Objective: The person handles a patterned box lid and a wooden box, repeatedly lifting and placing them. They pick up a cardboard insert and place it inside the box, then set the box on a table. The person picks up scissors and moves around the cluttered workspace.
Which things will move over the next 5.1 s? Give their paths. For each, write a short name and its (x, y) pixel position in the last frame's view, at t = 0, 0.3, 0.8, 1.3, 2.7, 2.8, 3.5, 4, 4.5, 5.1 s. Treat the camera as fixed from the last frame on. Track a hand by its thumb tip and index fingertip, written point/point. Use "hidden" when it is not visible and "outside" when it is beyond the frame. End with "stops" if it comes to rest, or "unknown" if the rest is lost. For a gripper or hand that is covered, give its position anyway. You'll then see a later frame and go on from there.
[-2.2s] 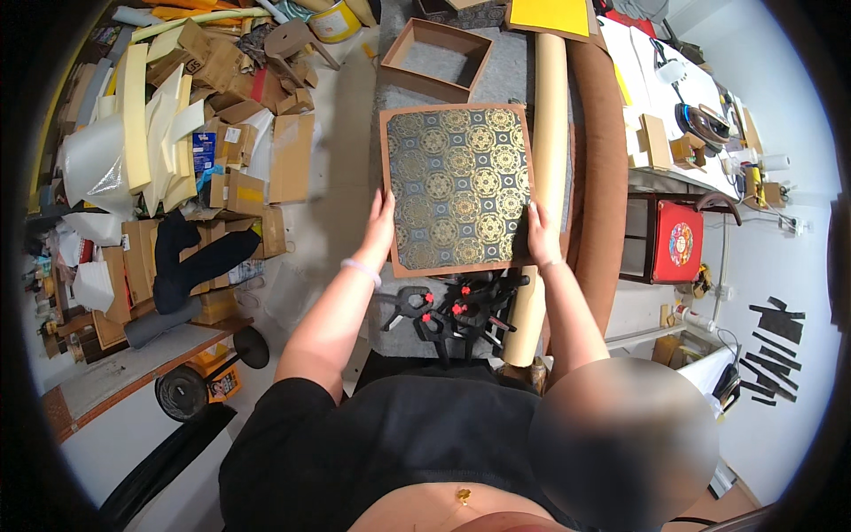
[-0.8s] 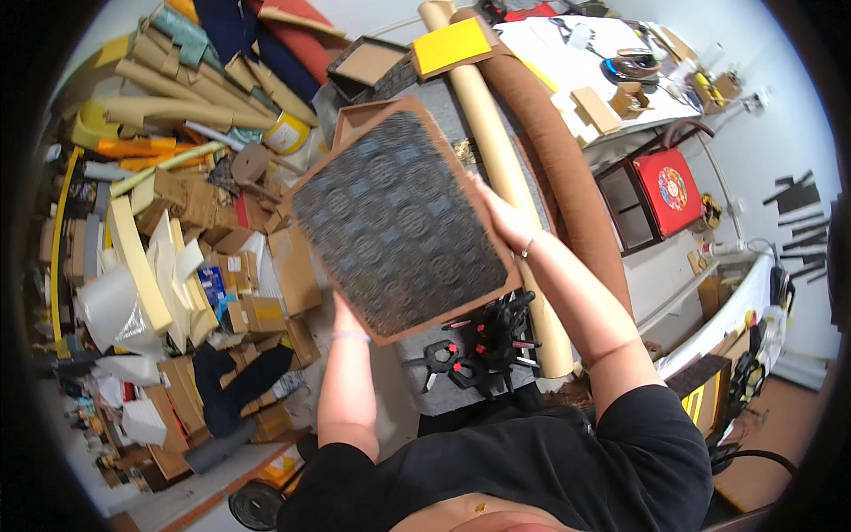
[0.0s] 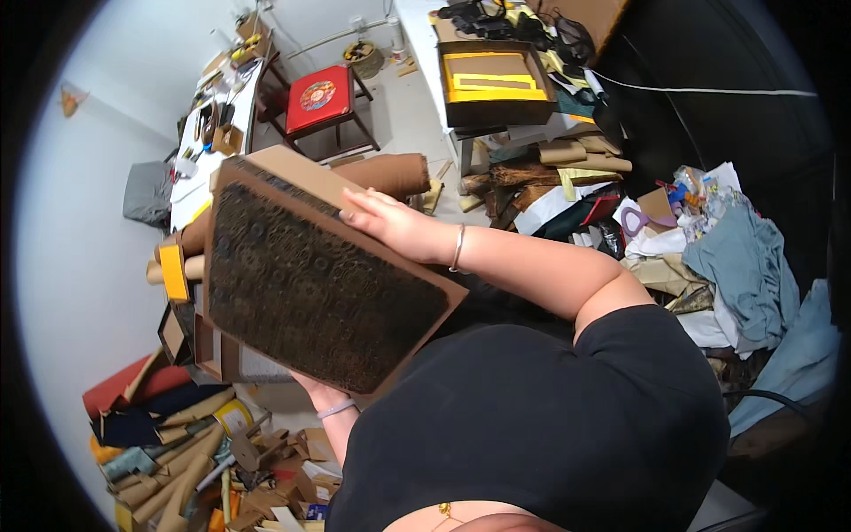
large gold-patterned box lid: (319, 282) (408, 189) (497, 85) (497, 65) (389, 132) (375, 140) (342, 246) (358, 377) (295, 309) (295, 307)
large brown cardboard insert frame: (312, 180) (439, 110) hidden hidden hidden hidden hidden hidden hidden hidden
left hand: (272, 339)/(294, 306) (314, 248)/(337, 227) (427, 90)/(442, 99) (447, 48)/(460, 63) (349, 179)/(331, 171) (341, 195)/(325, 189) (340, 335)/(327, 341) (351, 455)/(340, 445) (264, 350)/(259, 336) (243, 304)/(251, 300)
right hand: (344, 226)/(344, 196) (475, 140)/(459, 139) (549, 57)/(523, 65) (546, 63)/(529, 72) (473, 76)/(465, 74) (454, 76)/(443, 78) (405, 173)/(382, 169) (394, 322)/(376, 309) (341, 291)/(341, 275) (325, 259)/(336, 255)

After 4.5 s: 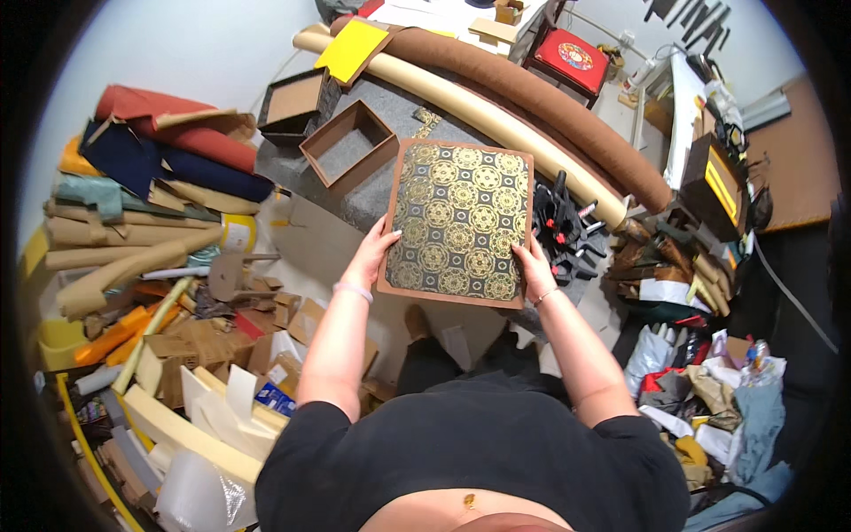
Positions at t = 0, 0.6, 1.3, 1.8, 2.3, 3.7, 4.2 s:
large gold-patterned box lid: (460, 222) (452, 218) (450, 219) (452, 217) (453, 213) (451, 208) (444, 212)
left hand: (400, 233)/(396, 214) (404, 175)/(408, 175) (402, 145)/(414, 154) (409, 134)/(426, 150) (416, 131)/(432, 145) (410, 129)/(432, 142) (425, 146)/(438, 146)
right hand: (516, 245)/(520, 229) (515, 204)/(517, 206) (520, 169)/(519, 172) (531, 165)/(519, 173) (538, 174)/(530, 176) (513, 148)/(515, 158) (423, 139)/(441, 142)

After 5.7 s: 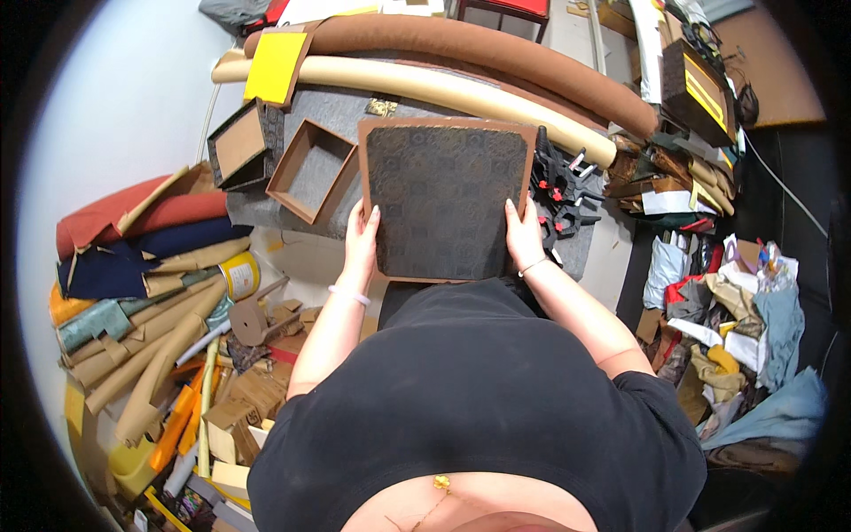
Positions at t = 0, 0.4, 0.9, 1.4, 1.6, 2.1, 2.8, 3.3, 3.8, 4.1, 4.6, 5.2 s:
large gold-patterned box lid: (445, 199) (430, 193) (373, 174) (271, 209) (249, 177) (461, 150) (704, 141) (721, 91) (714, 90) (717, 91) (701, 94) (702, 90)
large brown cardboard insert frame: hidden (517, 179) (517, 179) (448, 193) (464, 192) (666, 304) (739, 318) (778, 277) (785, 217) (777, 190) (780, 157) (765, 132)
left hand: (377, 209)/(370, 197) (337, 221)/(328, 205) (277, 220)/(280, 188) (208, 246)/(229, 227) (191, 232)/(212, 211) (400, 193)/(399, 168) (678, 141)/(672, 140) (706, 96)/(704, 99) (708, 111)/(698, 117) (703, 100)/(694, 100) (676, 75)/(664, 72) (676, 75)/(667, 72)
right hand: (509, 203)/(519, 194) (502, 207)/(521, 186) (499, 157)/(489, 151) (502, 227)/(506, 225) (524, 239)/(528, 237) (647, 372)/(645, 366) (718, 359)/(713, 351) (760, 316)/(753, 304) (778, 265)/(771, 258) (777, 237)/(771, 233) (782, 214)/(778, 210) (778, 188)/(774, 187)

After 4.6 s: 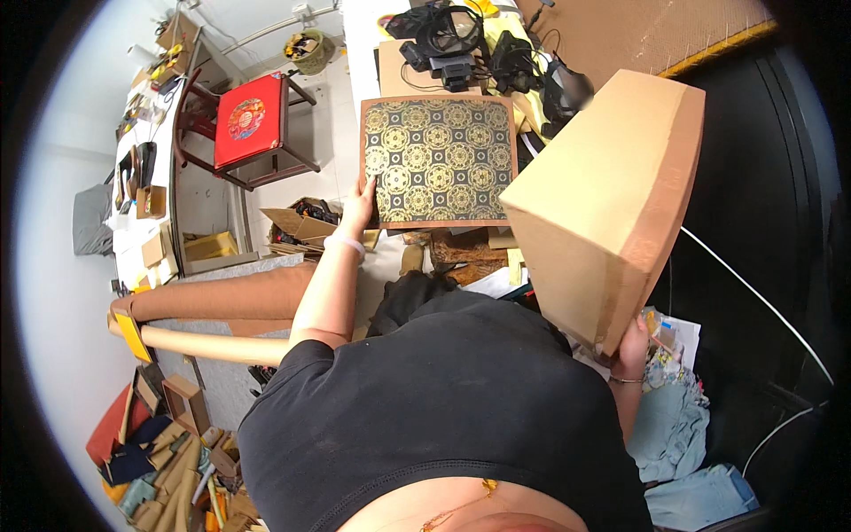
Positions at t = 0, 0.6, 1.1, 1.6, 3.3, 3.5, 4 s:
large gold-patterned box lid: (439, 160) (429, 164) (440, 166) (443, 163) (452, 162) (454, 161) (460, 151)
large brown cardboard insert frame: (609, 206) (558, 177) (445, 161) stops
left hand: (371, 178)/(365, 175) (369, 181)/(367, 174) (366, 184)/(369, 178) (359, 179)/(376, 179) (382, 195)/(372, 189) (383, 200)/(372, 194) (385, 184)/(379, 185)
right hand: (625, 308)/(620, 296) (610, 269)/(608, 261) (530, 198)/(535, 201) (543, 170)/(525, 179) (539, 172)/(522, 179) (541, 172)/(524, 180) (565, 167)/(552, 174)

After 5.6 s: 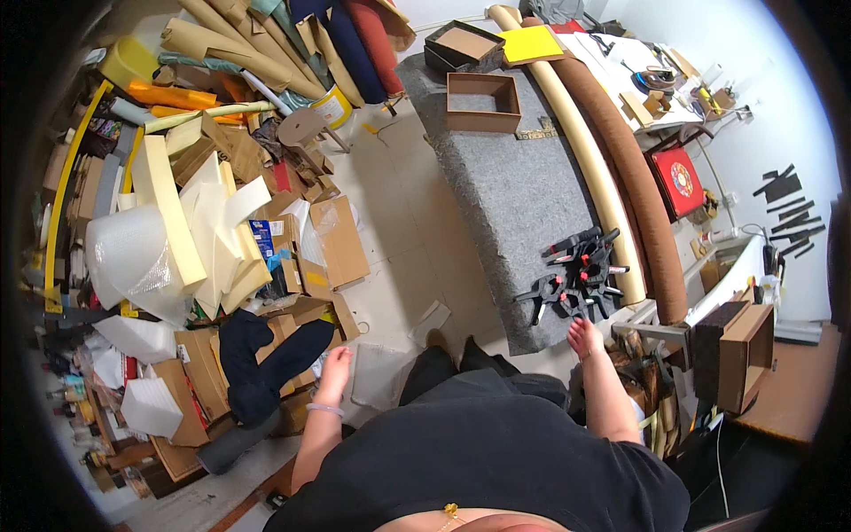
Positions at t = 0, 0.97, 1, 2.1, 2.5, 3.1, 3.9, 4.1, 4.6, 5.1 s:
small lid with patterned rim: (465, 43) (465, 43) (465, 43) (465, 42) (430, 27) (392, 32) (377, 37) (386, 37) (389, 30) (391, 24)
small brown cardboard insert frame: (481, 102) (481, 102) (481, 102) (481, 102) (481, 102) (481, 102) (492, 135) (495, 121) (481, 43) (471, 56)
left hand: (348, 349)/(349, 349) (335, 204)/(334, 205) (333, 194)/(332, 195) (355, 69)/(358, 70) (397, 21)/(405, 35) (371, 31)/(375, 35) (355, 31)/(355, 37) (363, 30)/(364, 36) (370, 28)/(371, 34) (375, 24)/(377, 29)
right hand: (586, 317)/(575, 320) (530, 233)/(524, 236) (523, 213)/(517, 216) (495, 76)/(497, 87) (468, 67)/(470, 75) (467, 74)/(469, 90) (480, 155)/(478, 164) (486, 143)/(485, 150) (490, 63)/(489, 72) (481, 69)/(485, 77)

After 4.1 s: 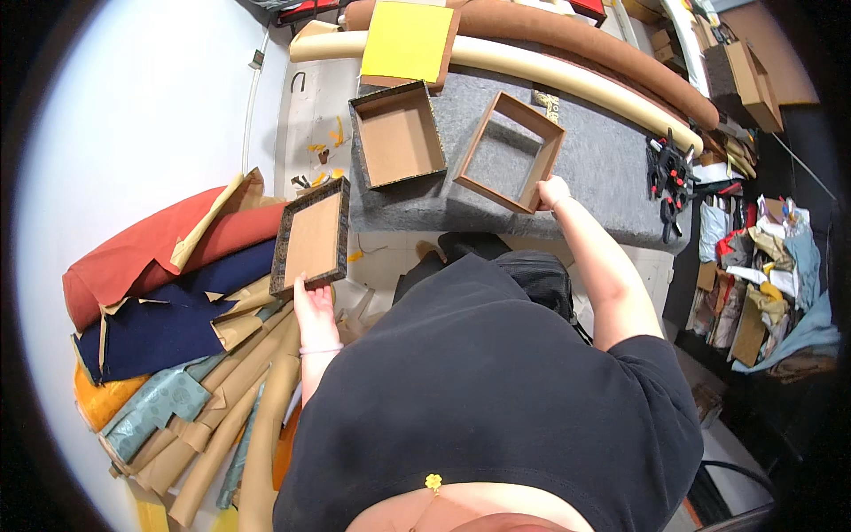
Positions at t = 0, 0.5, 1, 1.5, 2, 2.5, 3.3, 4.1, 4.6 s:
small lid with patterned rim: (311, 237) (302, 229) (272, 216) (264, 204) (270, 209) (273, 203) (274, 206) (273, 223) (262, 214)
small brown cardboard insert frame: (509, 153) (428, 115) (410, 131) (419, 125) (417, 122) (412, 127) (411, 131) (388, 132) (388, 132)
left hand: (299, 274)/(304, 272) (302, 263)/(307, 262) (275, 244)/(280, 242) (269, 230)/(274, 229) (273, 233)/(280, 234) (276, 229)/(283, 231) (273, 233)/(279, 233) (267, 256)/(273, 256) (255, 246)/(259, 243)
right hand: (537, 182)/(537, 185) (483, 128)/(484, 134) (453, 133)/(458, 133) (456, 128)/(466, 125) (455, 125)/(464, 123) (451, 129)/(457, 127) (443, 133)/(451, 127) (370, 93)/(379, 64) (369, 91)/(383, 66)

